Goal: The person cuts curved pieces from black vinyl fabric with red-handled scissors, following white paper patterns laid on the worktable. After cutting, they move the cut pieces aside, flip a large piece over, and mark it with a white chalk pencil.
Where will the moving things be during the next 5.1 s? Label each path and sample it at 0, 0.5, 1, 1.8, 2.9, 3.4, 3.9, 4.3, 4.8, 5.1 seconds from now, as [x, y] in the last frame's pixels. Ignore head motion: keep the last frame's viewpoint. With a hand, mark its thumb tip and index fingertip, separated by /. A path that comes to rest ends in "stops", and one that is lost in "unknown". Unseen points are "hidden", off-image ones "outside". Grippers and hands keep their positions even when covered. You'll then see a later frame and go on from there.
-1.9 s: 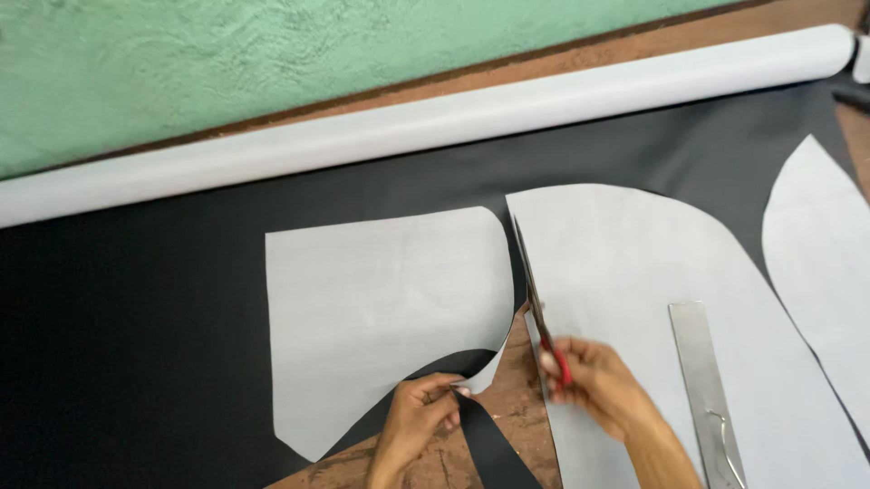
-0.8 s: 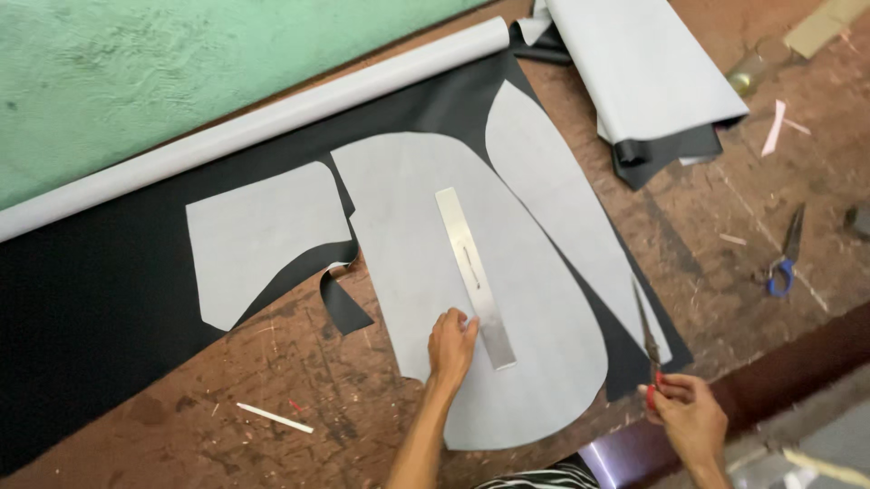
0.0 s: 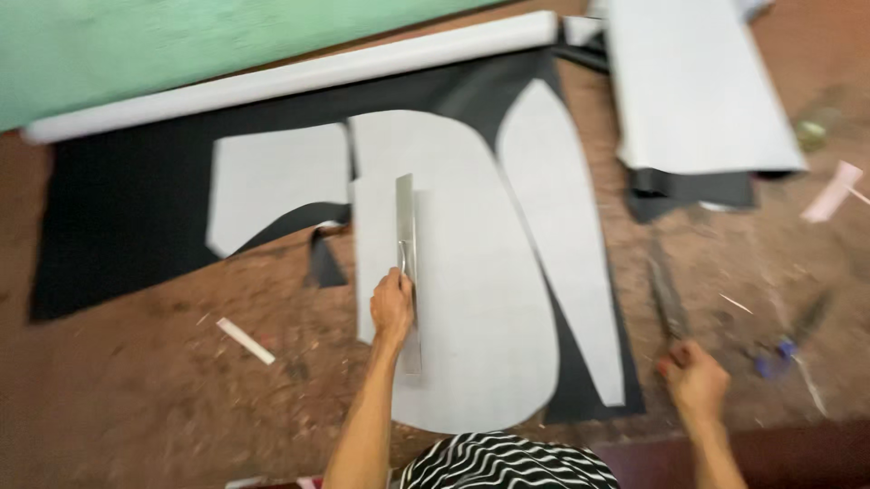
metal ruler with handle: [408, 272] [295, 344] stops
white chalk pencil: [246, 340] [246, 340] [230, 316] [621, 353] [611, 339] [593, 340] [579, 341] [575, 343] [571, 340] [560, 334]
large rounded white pattern with black reverse: [451, 272] [451, 272] [451, 272] [451, 272] [445, 268] [434, 267] [417, 269] [423, 271] stops
left hand: [402, 276]/[400, 280] [301, 342]/[301, 344] [257, 328]/[253, 334] [566, 325]/[541, 327] [545, 325]/[541, 325] [500, 322]/[497, 326] [463, 336]/[463, 339] [450, 342]/[451, 345] stops
right hand: [664, 360]/[675, 351] [623, 328]/[647, 318] [541, 347]/[547, 328] [623, 364]/[632, 359] [605, 355]/[612, 351] [591, 353]/[592, 351] [580, 354]/[580, 353] [576, 356]/[576, 354] [573, 353]/[573, 352] [563, 345]/[564, 343]

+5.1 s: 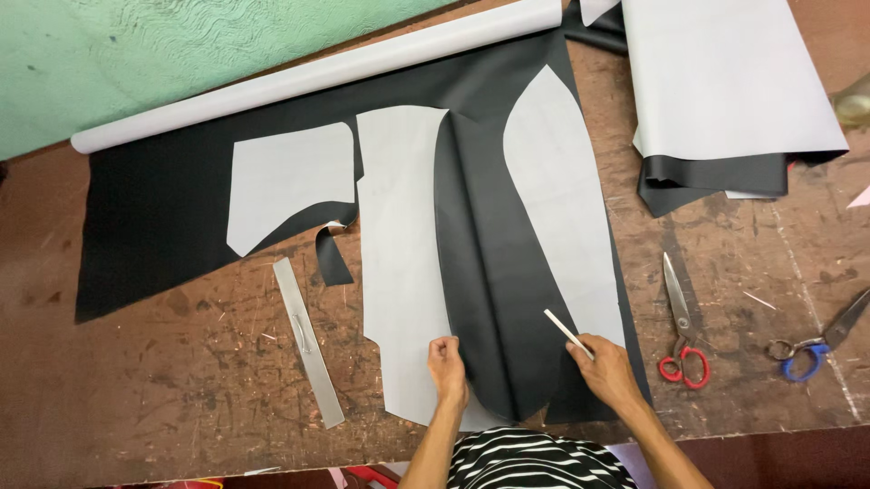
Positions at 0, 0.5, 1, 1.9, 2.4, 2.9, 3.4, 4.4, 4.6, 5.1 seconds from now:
white chalk pencil: [568, 333] [566, 340] [559, 341] [559, 333] [561, 345] [591, 356] [592, 387] [589, 330] [583, 336] [573, 350]
large rounded white pattern with black reverse: [435, 268] [431, 268] [426, 264] [431, 265] [439, 265] [451, 265] [451, 265] [456, 252] [466, 246] [474, 254]
left hand: [454, 339]/[455, 342] [431, 343]/[432, 348] [430, 349]/[429, 351] [428, 341]/[428, 344] [503, 330]/[496, 323] [531, 420]/[533, 392] [466, 344]/[458, 329] [401, 309]/[398, 303] [429, 316]/[430, 308] [435, 325]/[437, 310]
right hand: [571, 344]/[574, 342] [570, 351]/[571, 350] [563, 352]/[565, 350] [547, 355]/[565, 344] [549, 366]/[584, 337] [570, 375]/[578, 368] [569, 402]/[576, 397] [571, 351]/[576, 344] [570, 357]/[575, 350] [562, 374]/[567, 366]

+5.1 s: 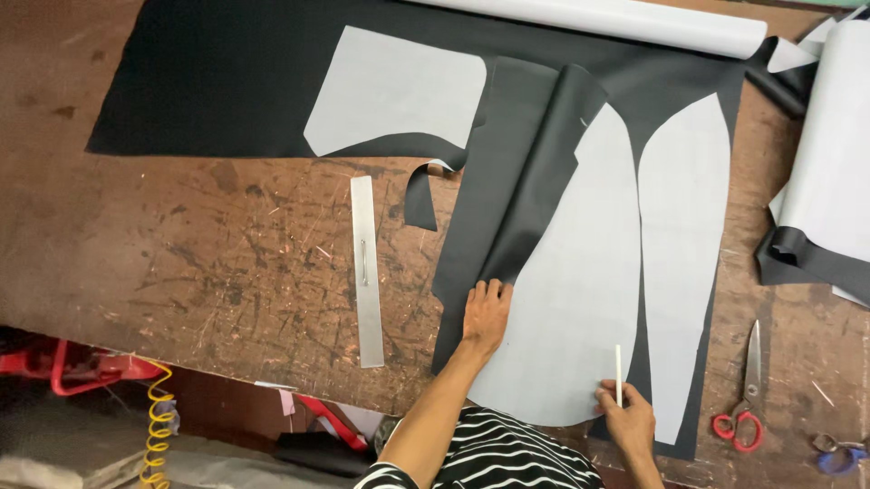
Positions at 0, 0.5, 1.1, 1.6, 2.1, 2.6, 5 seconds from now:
white chalk pencil: [618, 375] [617, 375] [588, 326] [591, 322] [589, 322] [585, 325] [582, 318]
large rounded white pattern with black reverse: [564, 251] [563, 259] [551, 240] [553, 232] [550, 233] [545, 244] [550, 213]
left hand: [498, 305]/[506, 291] [492, 295]/[496, 279] [477, 305]/[459, 272] [516, 405]/[513, 363] [511, 359]/[512, 340] [485, 217]/[479, 206] [507, 136]/[500, 108]
right hand: [601, 393]/[604, 387] [599, 391]/[603, 386] [574, 344]/[581, 339] [576, 341]/[583, 335] [573, 342]/[582, 337] [569, 346]/[578, 341] [604, 286]/[594, 308]

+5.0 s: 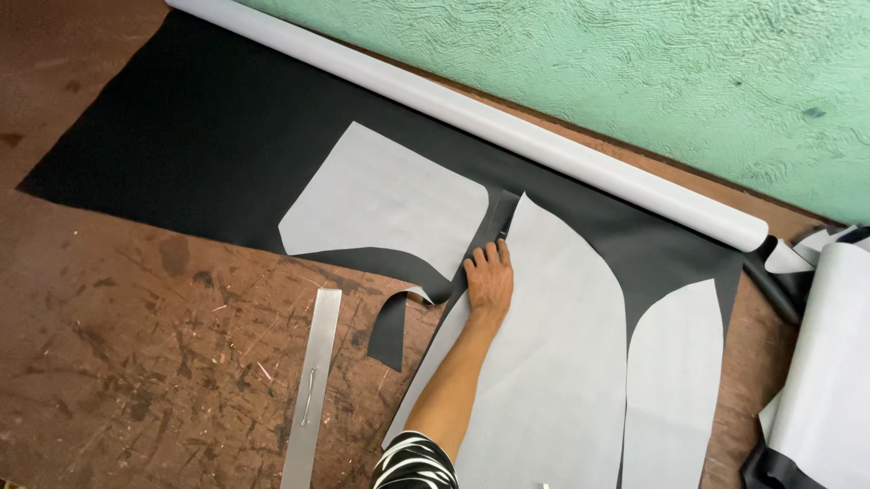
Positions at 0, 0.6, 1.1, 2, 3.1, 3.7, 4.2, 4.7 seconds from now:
white chalk pencil: [545, 485] [608, 334] [552, 219] [555, 237] [554, 238] [570, 230] [647, 308] hidden
large rounded white pattern with black reverse: [530, 360] [531, 354] [550, 338] [561, 325] [558, 325] [551, 322] [571, 363] outside
large rounded black vinyl piece: [487, 238] [487, 238] [487, 238] [487, 238] [487, 238] [487, 238] [487, 238] [491, 385]
left hand: [499, 269]/[496, 240] [502, 267]/[499, 235] [508, 277]/[500, 239] [522, 294]/[509, 263] [521, 284]/[510, 256] [511, 283]/[506, 253] [575, 382]/[588, 353] [485, 318]/[456, 277]
right hand: [574, 452]/[560, 474] [594, 323]/[569, 332] [520, 223]/[522, 223] [513, 242]/[516, 241] [518, 240]/[521, 239] [532, 237]/[532, 239] [584, 352]/[596, 349] outside

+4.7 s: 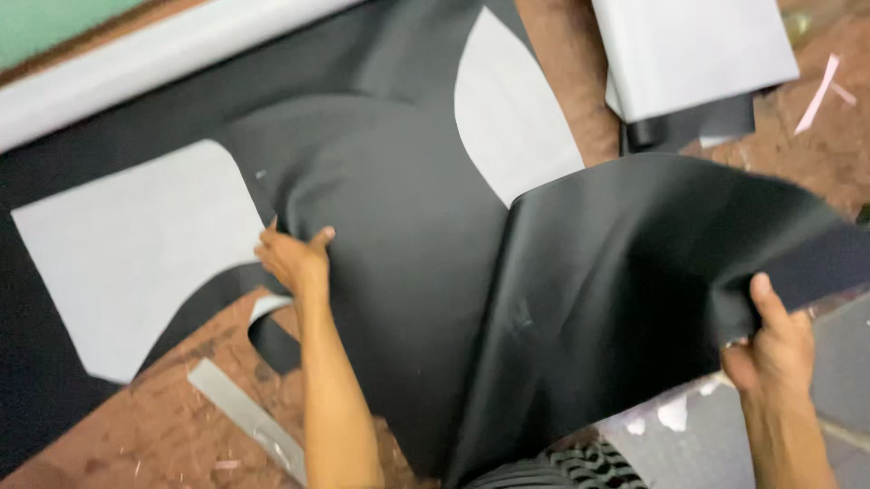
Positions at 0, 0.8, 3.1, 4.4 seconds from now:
large rounded white pattern with black reverse: [639, 299] hidden outside [387, 398]
large rounded black vinyl piece: [387, 272] [267, 384] outside outside
left hand: [329, 231]/[268, 226] [116, 479]/[91, 480] [420, 359]/[428, 336] outside

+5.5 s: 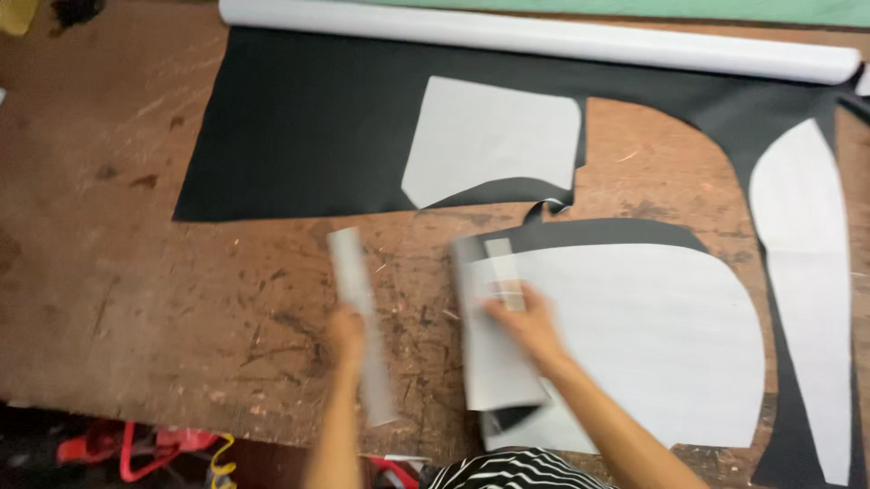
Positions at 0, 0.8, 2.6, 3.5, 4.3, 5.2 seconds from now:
metal ruler with handle: [362, 326] [282, 334] stops
white chalk pencil: [503, 272] [792, 386] [756, 367] [759, 354] [747, 361] [746, 357]
large rounded white pattern with black reverse: [612, 342] [571, 348] [560, 321] [538, 326] [530, 332] [556, 321]
left hand: [358, 312]/[356, 313] [404, 348]/[387, 342] [369, 318]/[361, 318] [360, 332]/[351, 329] [358, 331]/[351, 328] [365, 326]/[356, 324]
right hand: [486, 307]/[491, 298] [747, 379]/[776, 396] [709, 344]/[746, 359] [718, 350]/[746, 376] [716, 365]/[731, 369] [725, 362]/[735, 365]

